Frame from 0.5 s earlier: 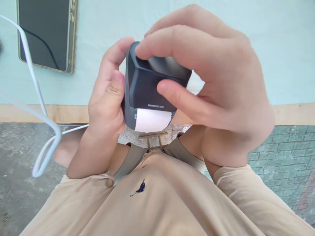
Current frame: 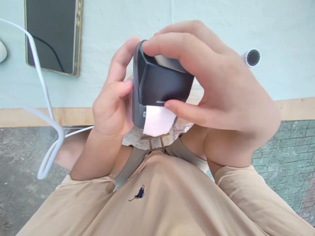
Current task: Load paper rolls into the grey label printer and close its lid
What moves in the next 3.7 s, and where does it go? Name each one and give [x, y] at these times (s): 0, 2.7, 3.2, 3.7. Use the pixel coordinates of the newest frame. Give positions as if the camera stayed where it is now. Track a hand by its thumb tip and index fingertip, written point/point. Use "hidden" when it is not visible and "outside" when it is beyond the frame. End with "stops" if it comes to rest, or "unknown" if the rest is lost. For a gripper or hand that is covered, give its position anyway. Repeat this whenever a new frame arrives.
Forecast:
grey label printer: [160, 87] [149, 79] [151, 80] [154, 85]
thick white paper roll with small core: [158, 121] [194, 52] stops
thin white paper roll with wide black core: [249, 60] [249, 60] [249, 60] [181, 57]
left hand: [98, 41]/outside [123, 102]/[126, 41] [126, 99]/[127, 37] [135, 102]/[131, 40]
right hand: [176, 99]/[142, 51] [225, 58]/[219, 53] [242, 70]/[254, 34] [192, 81]/[159, 17]

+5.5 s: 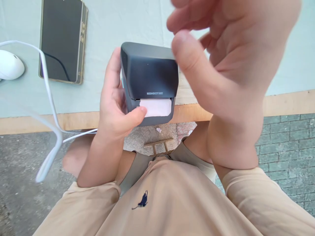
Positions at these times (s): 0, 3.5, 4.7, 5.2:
thick white paper roll with small core: [185, 52] [185, 52] [266, 8] hidden
thin white paper roll with wide black core: [156, 107] [220, 41] stops
left hand: [144, 126]/[124, 50] [126, 111]/[130, 50] [135, 105]/[126, 50] [141, 101]/[128, 51]
right hand: [174, 50]/[164, 21] [219, 53]/outside [242, 29]/[211, 42] unknown

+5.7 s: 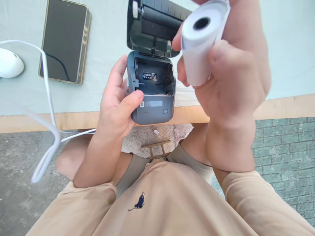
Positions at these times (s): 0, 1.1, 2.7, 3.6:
thick white paper roll with small core: [202, 43] [153, 82] [157, 105] [155, 115]
left hand: [138, 102]/[131, 56] [136, 96]/[136, 55] unknown

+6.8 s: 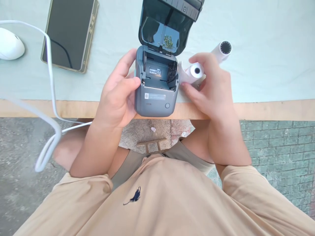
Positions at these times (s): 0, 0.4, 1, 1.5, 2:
thin white paper roll with wide black core: [220, 53] [217, 56] [197, 56] [163, 69] [158, 81]
left hand: [140, 78]/[142, 49] [141, 80]/[145, 49] [141, 79]/[142, 49] [143, 80]/[144, 49] [149, 96]/[144, 50]
right hand: [185, 89]/[190, 64] [206, 68]/[213, 50] [173, 75]/[182, 43] [172, 78]/[165, 69] [155, 110]/[159, 100]

